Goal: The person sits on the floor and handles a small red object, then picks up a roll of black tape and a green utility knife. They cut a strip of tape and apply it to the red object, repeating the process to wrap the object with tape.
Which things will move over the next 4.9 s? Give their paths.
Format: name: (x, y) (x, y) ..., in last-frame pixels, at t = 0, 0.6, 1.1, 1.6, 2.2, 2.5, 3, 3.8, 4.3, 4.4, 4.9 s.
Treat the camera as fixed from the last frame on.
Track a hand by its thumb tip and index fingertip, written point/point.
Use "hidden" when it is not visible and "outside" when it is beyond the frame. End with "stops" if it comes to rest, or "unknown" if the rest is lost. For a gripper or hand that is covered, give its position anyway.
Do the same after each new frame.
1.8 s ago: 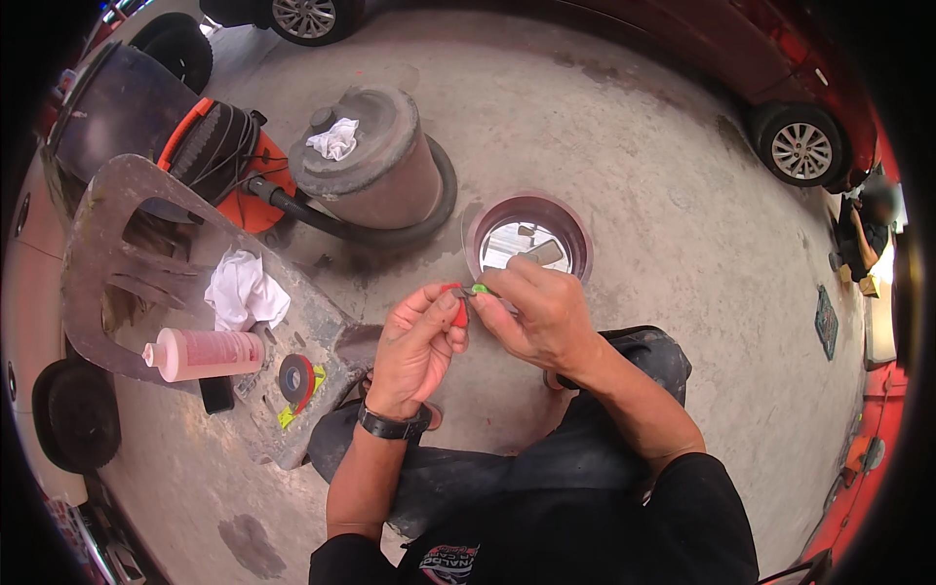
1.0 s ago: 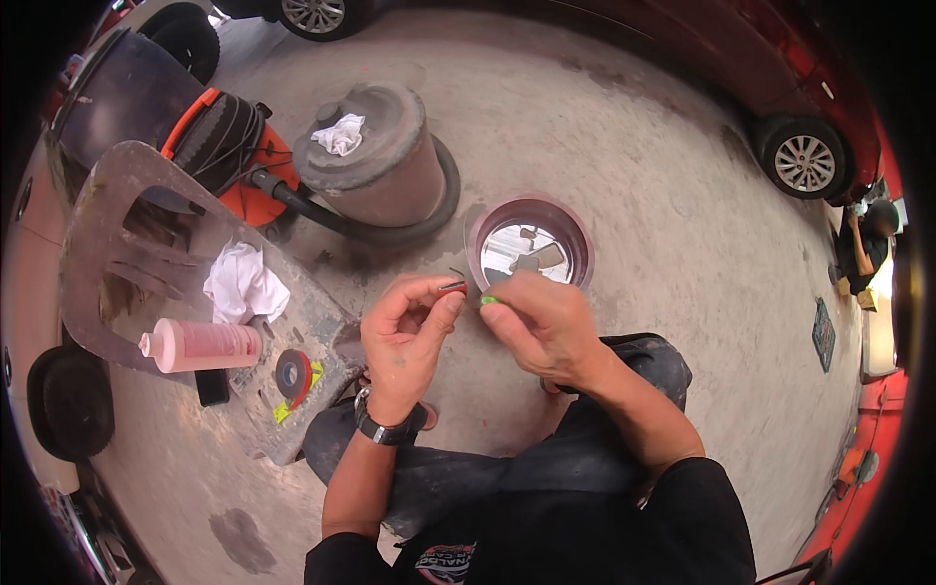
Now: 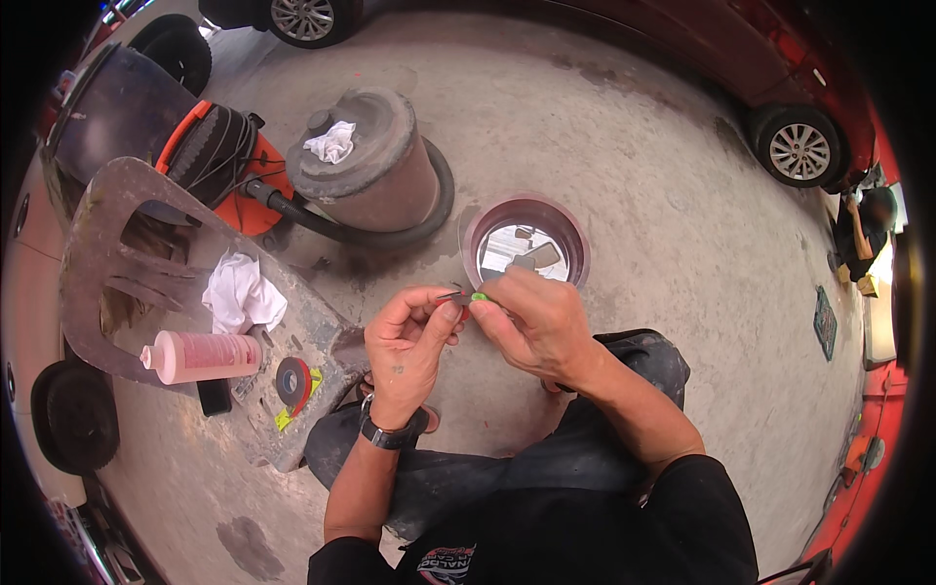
small chrome emblem with red tape backing: (456, 301) (444, 297) (444, 286) (448, 291) (460, 292) (471, 278) (469, 274) (421, 278) stops
green utility knife: (478, 297) (498, 278) (513, 263) (484, 295) (511, 271) (522, 257) (513, 251) (458, 268) stops
left hand: (453, 309)/(450, 293) (441, 297)/(440, 285) (439, 297)/(443, 278) (442, 299)/(450, 288) (441, 296)/(448, 283) (440, 292)/(439, 280) (425, 290)/(409, 308) (414, 292)/(412, 277) (415, 287)/(418, 282) (413, 287)/(415, 280) (408, 286)/(413, 275)
right hand: (476, 311)/(486, 304) (496, 281)/(506, 284) (488, 270)/(484, 279) (470, 311)/(464, 306) (477, 285)/(478, 298) (486, 266)/(489, 282) (488, 262)/(491, 277) (447, 288)/(453, 289) (448, 287)/(454, 291) (448, 289)/(451, 290) (449, 280)/(451, 291)

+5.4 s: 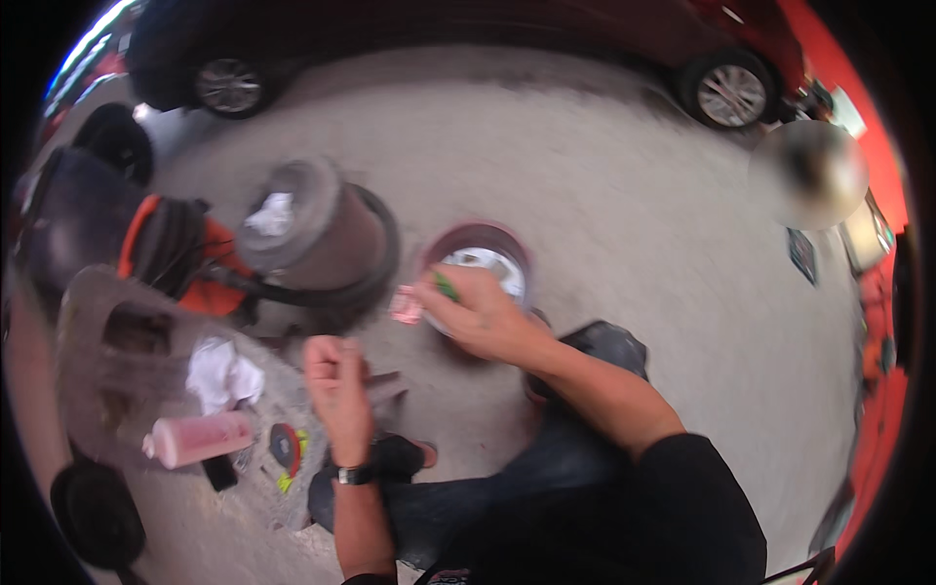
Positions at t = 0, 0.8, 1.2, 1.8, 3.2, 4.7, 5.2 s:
small chrome emblem with red tape backing: (407, 304) (380, 314) (365, 339) (365, 347) (356, 340) (387, 329) (382, 333)
green utility knife: (445, 287) (407, 298) (386, 316) (392, 324) (388, 335) (431, 307) (427, 315)
left hand: (351, 338)/(339, 361) (343, 338)/(334, 323) (361, 347)/(358, 332) (376, 352)/(371, 364) (346, 345)/(353, 331) (378, 341)/(379, 325) (386, 343)/(362, 300)
right hand: (413, 289)/(424, 303) (382, 305)/(392, 316) (373, 325)/(386, 334) (379, 345)/(386, 343) (375, 351)/(386, 348) (397, 319)/(404, 332) (398, 325)/(410, 334)

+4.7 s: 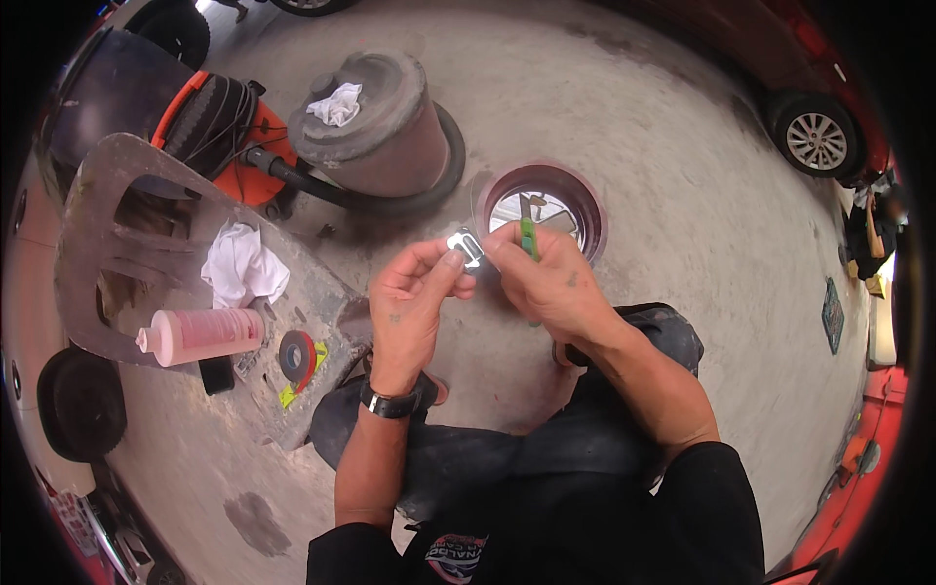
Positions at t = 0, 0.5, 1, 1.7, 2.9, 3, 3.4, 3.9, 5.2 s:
small chrome emblem with red tape backing: (465, 249) (458, 252) (436, 260) (472, 266) (497, 235) (496, 230) (473, 231) (408, 229) (440, 245)
green utility knife: (528, 237) (516, 245) (500, 241) (525, 241) (550, 215) (549, 212) (524, 215) (467, 221) (459, 246)
left hand: (453, 259)/(456, 242) (460, 265)/(445, 208) (434, 261)/(436, 257) (478, 276)/(479, 264) (502, 252)/(499, 254) (502, 248)/(501, 244) (464, 248)/(470, 233) (407, 240)/(405, 224) (437, 259)/(431, 248)
right hand: (488, 240)/(487, 257) (485, 248)/(490, 261) (474, 245)/(478, 262) (489, 249)/(489, 258) (508, 222)/(512, 229) (508, 217)/(512, 224) (480, 217)/(485, 223) (480, 233)/(478, 226) (473, 262)/(479, 254)

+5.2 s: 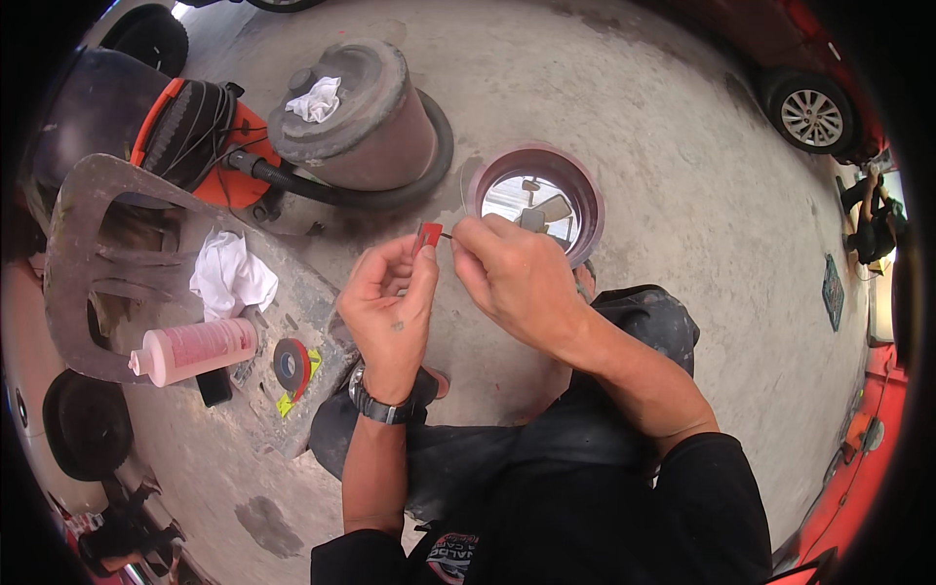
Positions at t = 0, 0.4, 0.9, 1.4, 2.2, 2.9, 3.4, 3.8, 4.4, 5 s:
small chrome emblem with red tape backing: (429, 237) (431, 234) (434, 235) (430, 229) (433, 231) (439, 232) (432, 225) (436, 227) (442, 229) (445, 227)
green utility knife: (449, 237) (448, 234) (450, 234) (451, 232) (453, 232) (531, 327) (457, 229) (457, 231) stops
left hand: (426, 252)/(420, 241) (426, 248)/(419, 237) (431, 249)/(423, 236) (428, 241)/(421, 232) (430, 245)/(426, 236) (438, 247)/(432, 232) (430, 238)/(423, 225) (434, 239)/(428, 228) (438, 245)/(433, 231) (443, 247)/(435, 225)
right hand: (464, 253)/(470, 245) (465, 252)/(471, 246) (461, 248)/(470, 243) (466, 242)/(473, 243) (468, 241)/(473, 243) stops

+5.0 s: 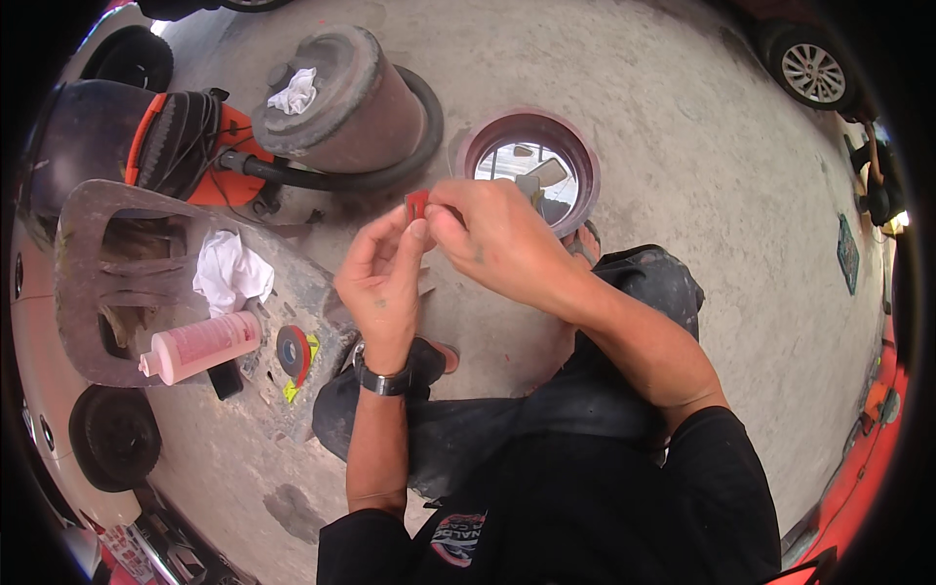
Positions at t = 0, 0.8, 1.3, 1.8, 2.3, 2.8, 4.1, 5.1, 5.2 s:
small chrome emblem with red tape backing: (417, 205) (398, 231) (400, 242) (406, 246) (407, 245) (416, 243) (401, 235) (408, 239) (410, 239)
green utility knife: (431, 212) (427, 218) (421, 232) (423, 241) hidden hidden (421, 234) stops
left hand: (416, 225)/(408, 205) (389, 243)/(398, 198) (388, 255)/(399, 207) (398, 257)/(409, 212) (399, 255)/(412, 211) (406, 253)/(419, 212) (390, 241)/(405, 202) (398, 246)/(412, 204) (399, 247)/(412, 206)
right hand: (439, 209)/(446, 219) (447, 237)/(456, 231) (445, 245)/(448, 239) (441, 255)/(444, 252) (432, 262)/(441, 246) (448, 247)/(454, 244) (439, 243)/(437, 231) (444, 243)/(447, 237) (443, 244)/(446, 238)

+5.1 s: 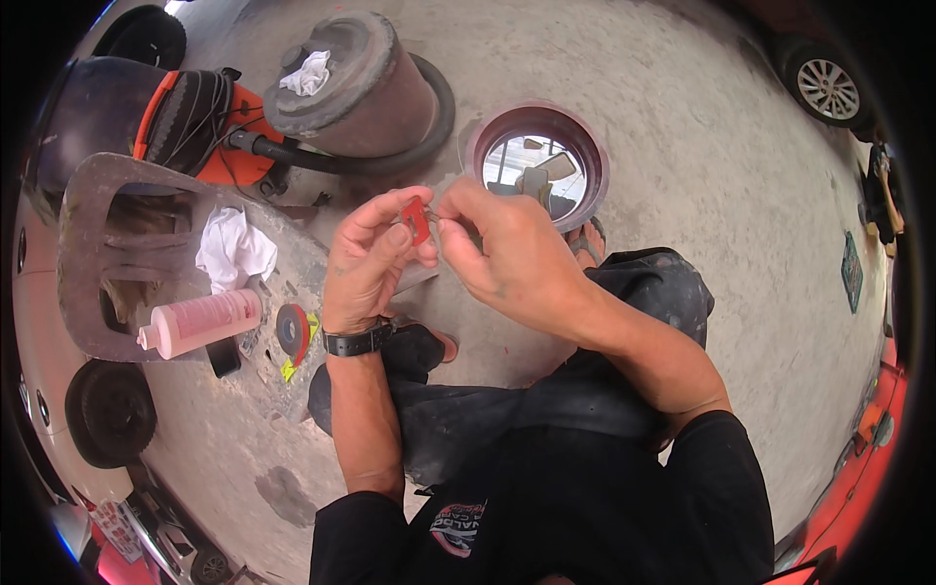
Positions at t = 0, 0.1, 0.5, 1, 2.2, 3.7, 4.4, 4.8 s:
green utility knife: (434, 216) (434, 217) (435, 220) (435, 223) hidden (466, 211) (449, 214) (443, 222)
left hand: (404, 227)/(421, 188) (405, 228)/(421, 189) (409, 232)/(423, 194) (409, 237)/(426, 200) (411, 228)/(423, 190) (399, 216)/(417, 175) (423, 224)/(430, 194) (416, 231)/(431, 205)
right hand: (451, 226)/(454, 222) (450, 227)/(453, 222) (448, 232)/(449, 222) (449, 235)/(447, 227) (447, 235)/(457, 228) (465, 219)/(469, 201) (478, 229)/(483, 216) (472, 237)/(470, 222)

